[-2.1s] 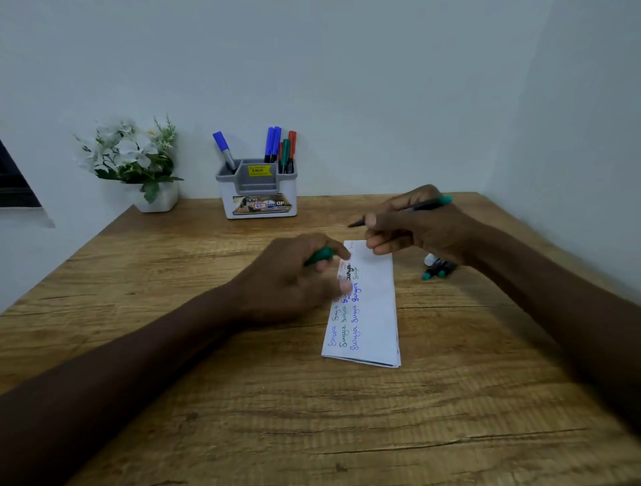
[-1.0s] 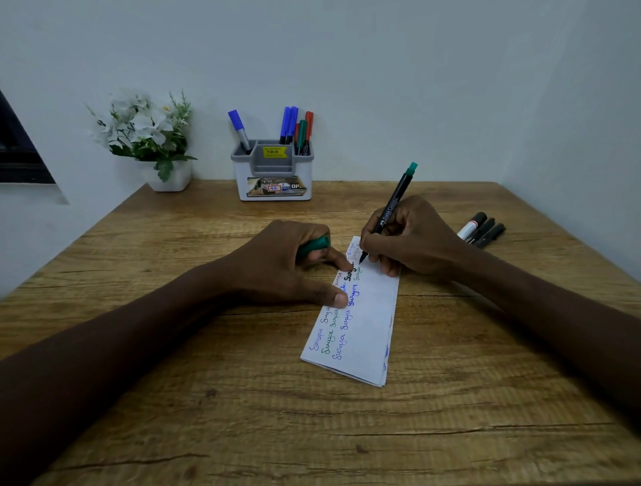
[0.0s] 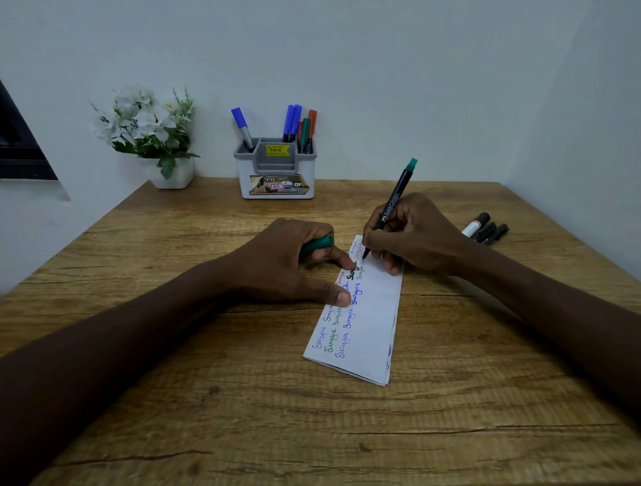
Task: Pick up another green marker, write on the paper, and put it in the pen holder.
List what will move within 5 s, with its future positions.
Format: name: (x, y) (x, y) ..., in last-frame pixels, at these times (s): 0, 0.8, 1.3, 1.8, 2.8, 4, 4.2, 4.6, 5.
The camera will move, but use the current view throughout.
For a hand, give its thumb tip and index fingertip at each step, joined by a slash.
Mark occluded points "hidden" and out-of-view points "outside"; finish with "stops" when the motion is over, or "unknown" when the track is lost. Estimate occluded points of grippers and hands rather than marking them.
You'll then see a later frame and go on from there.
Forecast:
green marker: (392, 205) (393, 203) (393, 203) (395, 198) (372, 212) (336, 158) (338, 115) (320, 112) (305, 135)
green marker cap: (319, 243) (318, 243) (318, 243) (318, 244) (308, 232) (339, 128) (352, 85) (330, 88) (306, 126)
left hand: (345, 300)/(314, 264) (346, 303)/(317, 266) (347, 301)/(316, 264) (352, 275)/(321, 266) (333, 239)/(334, 221) (326, 227)/(318, 206) (345, 277)/(350, 246) (342, 280)/(351, 256) (342, 280)/(351, 256)
right hand: (367, 236)/(372, 242) (370, 233)/(373, 240) (372, 233)/(374, 241) (375, 226)/(377, 234) (364, 211)/(365, 214) (342, 172)/(343, 108) (337, 130)/(364, 64) (315, 132)/(335, 76) (315, 145)/(312, 111)

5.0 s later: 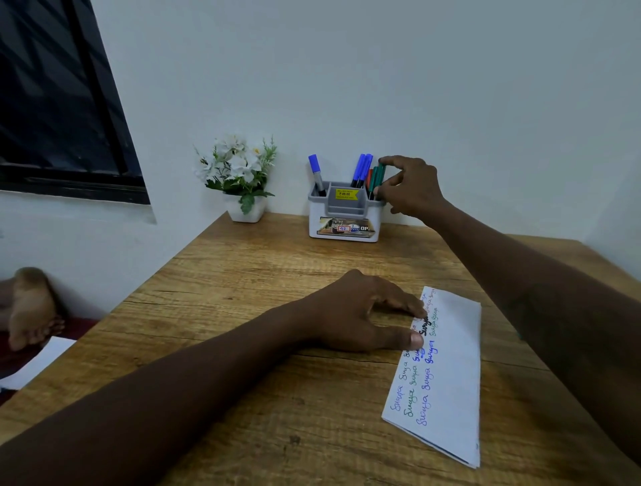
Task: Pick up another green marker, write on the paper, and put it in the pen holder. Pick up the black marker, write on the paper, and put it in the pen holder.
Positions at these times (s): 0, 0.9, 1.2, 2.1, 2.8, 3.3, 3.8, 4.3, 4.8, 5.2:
black marker with teal end: (579, 307) (579, 307) (547, 328) (471, 247) (460, 267) (521, 249) (468, 258) (468, 266) stops
black marker cap: hidden hidden hidden (459, 292) (401, 282) (418, 291) (399, 288) stops
folded white paper with writing: (440, 369) (440, 369) (440, 369) (440, 369) (440, 369) (450, 356) (409, 378) stops
left hand: (418, 337)/(425, 310) (428, 329)/(433, 304) (429, 322)/(437, 306) (426, 290)/(425, 268) (415, 280)/(418, 303) (438, 307)/(416, 314) (415, 351)/(382, 308) stops
right hand: (385, 193)/(384, 161) (513, 279)/(490, 278) (539, 314)/(516, 310) (480, 228)/(474, 196) (434, 239)/(430, 291) (475, 244)/(463, 261) (432, 284)/(435, 293) (433, 292)/(436, 303) stops

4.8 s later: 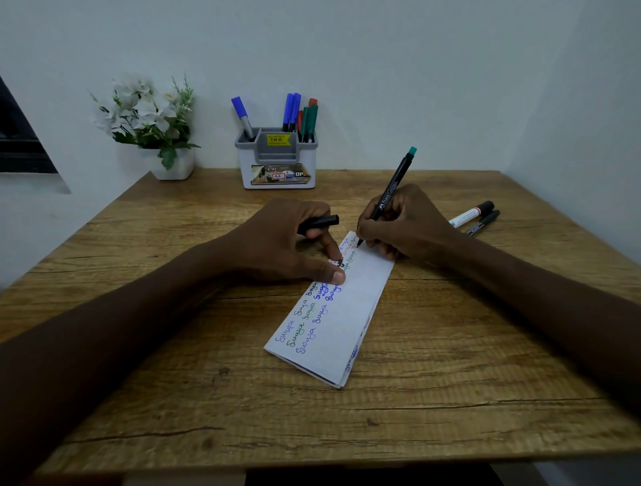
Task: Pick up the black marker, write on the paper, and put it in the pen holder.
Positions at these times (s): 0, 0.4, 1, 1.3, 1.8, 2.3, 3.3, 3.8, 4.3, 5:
black marker with teal end: (388, 194) (388, 193) (390, 191) (390, 189) (391, 187) (407, 180) (385, 193) (380, 196) (361, 209) (320, 201)
black marker cap: (320, 222) (321, 222) (320, 223) (320, 222) (320, 223) (319, 222) (311, 211) (305, 219) (312, 220) (292, 193)
folded white paper with writing: (335, 305) (335, 305) (335, 305) (335, 305) (335, 305) (339, 300) (351, 268) stops
left hand: (341, 279)/(310, 244) (342, 279)/(311, 245) (341, 278)/(312, 246) (342, 278)/(309, 244) (341, 278)/(310, 246) (342, 274)/(311, 246) (324, 214)/(333, 207) (322, 217)/(332, 213) (327, 219)/(336, 219) (327, 203)/(315, 179)
right hand: (361, 227)/(365, 236) (361, 225)/(365, 234) (362, 224)/(366, 231) (362, 223)/(368, 229) (364, 220)/(369, 227) (372, 207)/(373, 215) (388, 191)/(381, 194) (368, 197)/(370, 200) (352, 216)/(348, 212) (333, 212)/(318, 187)

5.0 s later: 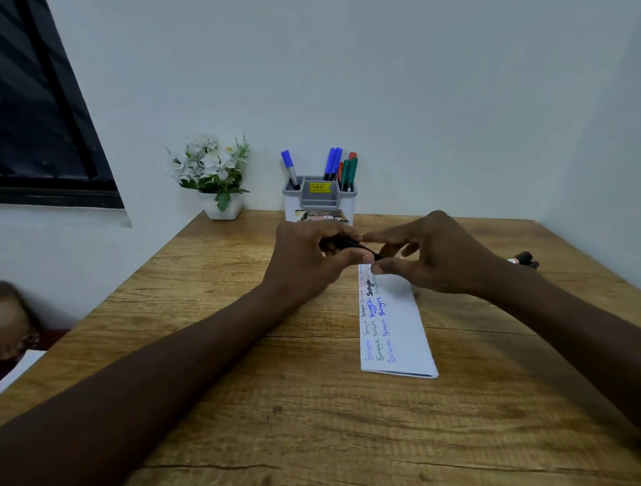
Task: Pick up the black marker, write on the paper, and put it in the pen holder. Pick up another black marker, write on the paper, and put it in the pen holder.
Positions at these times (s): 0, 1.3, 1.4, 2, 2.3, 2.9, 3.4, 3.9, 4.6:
black marker with teal end: (367, 251) (338, 166) (339, 167) stops
black marker cap: (343, 243) (343, 159) (343, 161) stops
black marker with teal end: (532, 266) (532, 266) (532, 266) (532, 266) (532, 266) (555, 300) (496, 268) (422, 233) (487, 231)
black marker cap: (534, 265) hidden hidden hidden hidden hidden (468, 283) (354, 255) (353, 257)
left hand: (371, 251)/(360, 229) (378, 292)/(375, 271) (377, 291)/(375, 271) (377, 286)/(374, 271) (388, 302)/(388, 280) (378, 295)/(385, 278) (386, 270)/(391, 252) (372, 238)/(380, 258) (367, 247)/(345, 278)
right hand: (376, 259)/(361, 236) (339, 148)/(344, 137) (344, 149)/(346, 140) (421, 229)/(417, 226) (480, 266)/(473, 262) (539, 295)/(517, 298) (438, 248)/(424, 239) (390, 188)/(396, 242) (443, 212)/(425, 247)

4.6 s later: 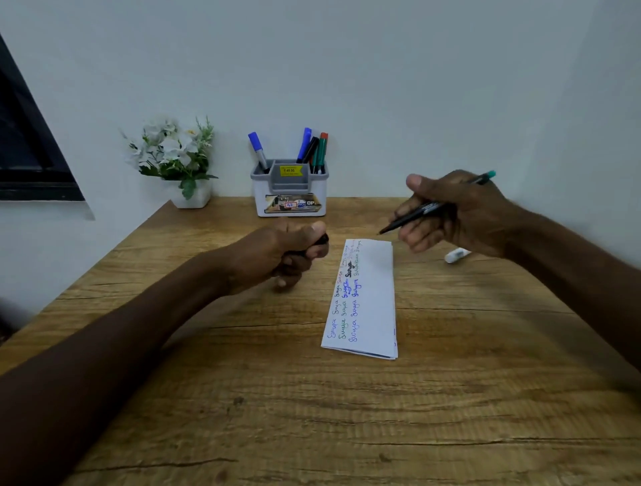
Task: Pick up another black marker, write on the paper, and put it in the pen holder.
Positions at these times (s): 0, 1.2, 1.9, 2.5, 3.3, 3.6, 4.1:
black marker with teal end: (436, 204) (401, 269) (400, 264) (399, 261) (399, 257) (402, 252) (410, 224)
black marker cap: (317, 240) (319, 260) (320, 260) (319, 260) (319, 261) (321, 262) (304, 242)
left hand: (333, 230)/(311, 263) (341, 314)/(330, 281) (338, 312)/(328, 282) (341, 311)/(331, 280) (344, 317)/(331, 280) (347, 299)/(337, 281) (331, 243)/(341, 236)
right hand: (408, 190)/(392, 227) (368, 308)/(371, 311) (369, 303)/(373, 306) (370, 300)/(372, 302) (370, 291)/(372, 295) (373, 281)/(375, 286) (401, 213)/(388, 226)

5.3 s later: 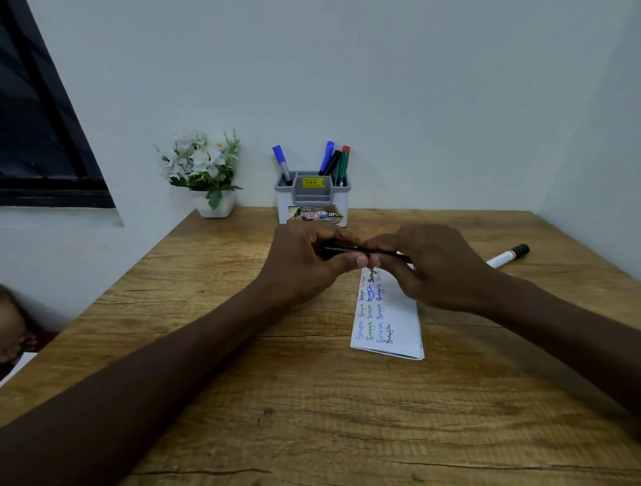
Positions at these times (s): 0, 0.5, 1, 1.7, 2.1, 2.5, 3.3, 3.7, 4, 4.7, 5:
black marker with teal end: (376, 252) (361, 167) (320, 144) (307, 160) (302, 163) (300, 157) (319, 162) hidden hidden hidden hidden
black marker cap: (335, 248) (373, 134) (336, 126) (320, 152) hidden hidden hidden hidden hidden hidden hidden
gray marker with blue cap: (282, 164) (282, 164) (282, 164) (282, 164) (282, 164) (282, 164) (282, 164) (282, 164) (279, 179) (286, 171) (287, 172)
left hand: (363, 258)/(362, 235) (374, 295)/(372, 268) (367, 294)/(370, 272) stops
right hand: (376, 256)/(360, 250) (358, 171)/(379, 114) (342, 138)/(348, 118) (323, 161)/(318, 149) (322, 162)/(322, 153) (322, 154)/(321, 153) (345, 148)/(331, 154) (309, 181)/(293, 170) (273, 191)/(285, 180) (290, 156)/(302, 157) (305, 158)/(308, 161)

